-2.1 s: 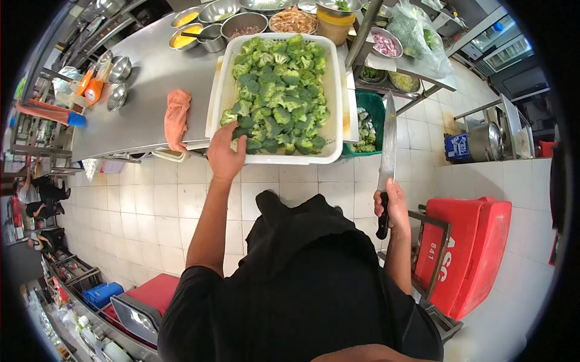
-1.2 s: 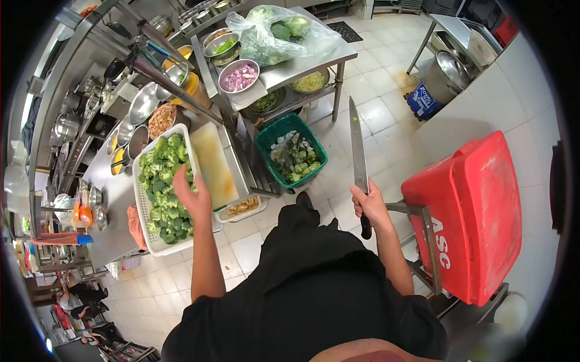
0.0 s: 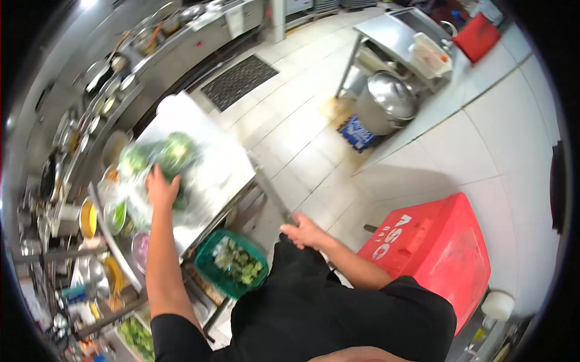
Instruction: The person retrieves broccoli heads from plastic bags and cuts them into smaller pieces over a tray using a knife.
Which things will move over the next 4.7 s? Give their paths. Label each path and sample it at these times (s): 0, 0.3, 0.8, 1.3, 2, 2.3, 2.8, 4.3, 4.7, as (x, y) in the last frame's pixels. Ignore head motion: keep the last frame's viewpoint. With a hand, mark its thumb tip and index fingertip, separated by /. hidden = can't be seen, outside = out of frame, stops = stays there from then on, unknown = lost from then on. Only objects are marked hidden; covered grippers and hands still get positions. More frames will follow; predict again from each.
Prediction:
large knife with black handle: (277, 201) (289, 195) (300, 193) (293, 193) (281, 198) (279, 195) (241, 204) (175, 357) (173, 355)
broccoli head: (169, 176) (169, 175) (167, 175) (164, 178) (166, 184) (174, 178) (148, 240) outside outside
left hand: (177, 179)/(156, 164) (175, 179)/(154, 169) (170, 180)/(155, 172) (175, 185)/(165, 175) (178, 184)/(158, 173) (171, 179)/(156, 174) (138, 262)/(131, 247) outside outside
right hand: (281, 227)/(284, 219) (293, 220)/(292, 215) (301, 217)/(301, 212) (294, 213)/(300, 204) (283, 221)/(285, 217) (287, 212)/(285, 206) (252, 228)/(246, 221) (186, 361)/(189, 358) (185, 360)/(188, 359)

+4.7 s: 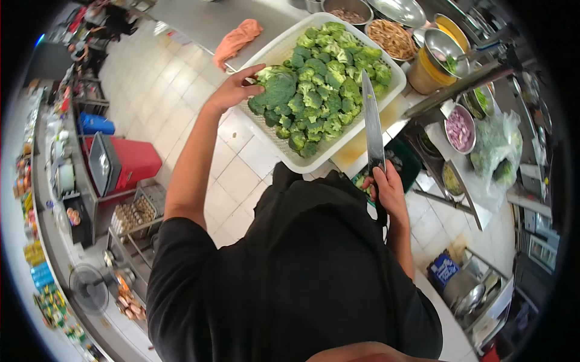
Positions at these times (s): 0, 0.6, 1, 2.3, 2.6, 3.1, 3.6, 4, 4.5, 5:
large knife with black handle: (375, 145) (351, 161) (331, 143) (304, 128) (304, 128) (304, 131) (322, 143) (313, 139) (307, 122) (312, 139)
left hand: (264, 90)/(265, 67) (260, 78)/(261, 76) (259, 72)/(255, 71) (267, 93)/(261, 85) (269, 96)/(264, 86) (271, 97)/(265, 87) (266, 99)/(263, 89) (263, 98)/(261, 87) stops
right hand: (375, 168)/(372, 170) (345, 182)/(343, 184) (337, 178)/(338, 161) (322, 158)/(312, 125) (323, 159)/(312, 124) (317, 149)/(302, 113) (333, 169)/(334, 134) (332, 181)/(322, 141) (338, 167)/(313, 124) (323, 167)/(320, 134)

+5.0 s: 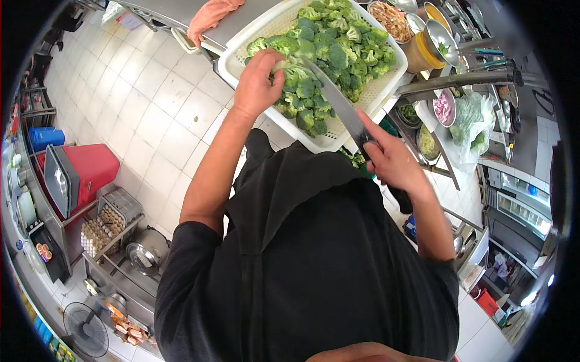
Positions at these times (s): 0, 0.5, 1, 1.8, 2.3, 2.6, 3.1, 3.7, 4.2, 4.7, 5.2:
large knife with black handle: (353, 122) (352, 107) (352, 97) (376, 126) (362, 128) (356, 124) (365, 125) (347, 129) (343, 123) (362, 127) (346, 116)
broccoli head: (292, 68) (299, 72) (297, 77) (289, 61) (292, 62) (299, 63) stops
left hand: (280, 71)/(282, 58) (285, 77)/(292, 66) (284, 77)/(291, 65) (273, 53)/(267, 46) (274, 49)/(268, 43) (290, 66)/(282, 44) (292, 49)/(283, 57) (300, 55)/(284, 64) (300, 64)/(282, 70) (296, 69)/(278, 62) (296, 76)/(283, 64)
right hand: (370, 151)/(360, 116) (382, 148)/(364, 111) (384, 121)/(357, 90) (389, 163)/(386, 129) (377, 160)/(371, 124) (365, 147)/(360, 112) (376, 161)/(376, 122) (364, 171)/(361, 131) (361, 169)/(354, 124) (376, 159)/(373, 121) (370, 160)/(357, 120)

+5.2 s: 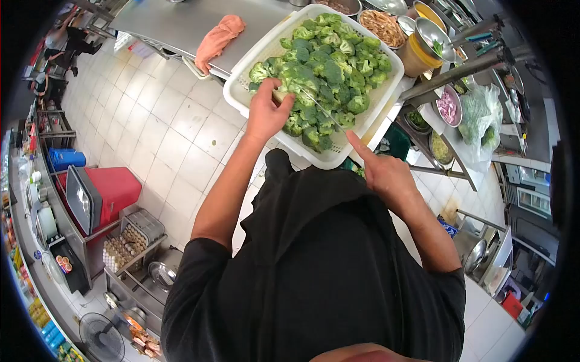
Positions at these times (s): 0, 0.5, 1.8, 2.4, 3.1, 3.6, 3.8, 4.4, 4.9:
large knife with black handle: (342, 129) (336, 119) (348, 135) (362, 133) (362, 133) (369, 143) (368, 130) (331, 127) (321, 111)
broccoli head: (296, 85) (291, 87) (294, 90) (283, 80) (287, 87) (291, 91) (283, 89) (283, 76) (281, 76)
left hand: (293, 96)/(281, 86) (290, 96)/(279, 85) (292, 99)/(279, 86) (269, 71)/(261, 78) (284, 87)/(271, 71) (285, 99)/(283, 83) (271, 83)/(267, 79) (270, 73)/(271, 82) (268, 72)/(266, 79)
right hand: (370, 168)/(352, 130) (364, 151)/(342, 117) (369, 162)/(356, 127) (380, 175)/(376, 136) (381, 173)/(377, 137) (382, 173)/(378, 139) (383, 168)/(380, 132) (358, 163)/(341, 130) (355, 144)/(332, 113)

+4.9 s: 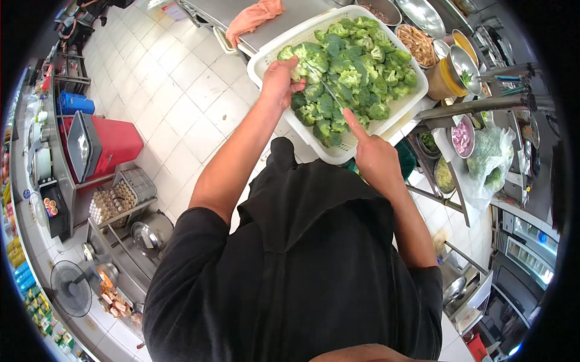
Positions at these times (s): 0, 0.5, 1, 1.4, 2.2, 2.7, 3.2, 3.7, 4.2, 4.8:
large knife with black handle: (339, 105) (350, 117) (360, 128) (346, 119) (355, 128) (352, 126) (339, 114) (365, 133) (352, 121) (384, 145)
broccoli head: (308, 63) (310, 68) (311, 66) (308, 67) (311, 67) (309, 66) (301, 68) (314, 75) (317, 80) (317, 82)
left hand: (296, 56)/(293, 63) (303, 62)/(299, 68) (304, 63)/(296, 65) (294, 58)/(300, 64) (299, 63)/(293, 70) (307, 77)/(290, 76) (299, 79)/(284, 80) (307, 93)/(297, 79) stops
right hand: (365, 146)/(350, 109) (362, 145)/(359, 110) (373, 172)/(374, 136) (363, 162)/(354, 125) (367, 161)/(364, 127) (371, 164)/(360, 132) (361, 153)/(347, 122) (377, 168)/(371, 136) (376, 163)/(360, 129) (387, 172)/(390, 141)

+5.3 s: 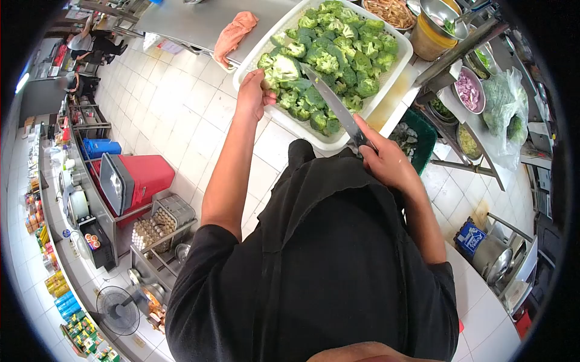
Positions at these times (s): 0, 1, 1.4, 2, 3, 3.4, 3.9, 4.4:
large knife with black handle: (346, 120) (345, 113) (328, 104) (319, 99) (331, 105) (323, 101) (342, 104) (327, 100)
left hand: (260, 72)/(265, 71) (261, 61)/(266, 66) (266, 61)/(272, 66) (270, 64)/(271, 69) (281, 80)/(273, 70) (279, 85)/(272, 74) (267, 74)/(264, 71) (259, 66)/(268, 64)
right hand: (366, 151)/(356, 117) (367, 149)/(357, 115) (356, 139)/(336, 106) (349, 133)/(326, 101) (364, 140)/(341, 109) (358, 132)/(331, 104) (359, 130)/(351, 96) (358, 134)/(336, 107)

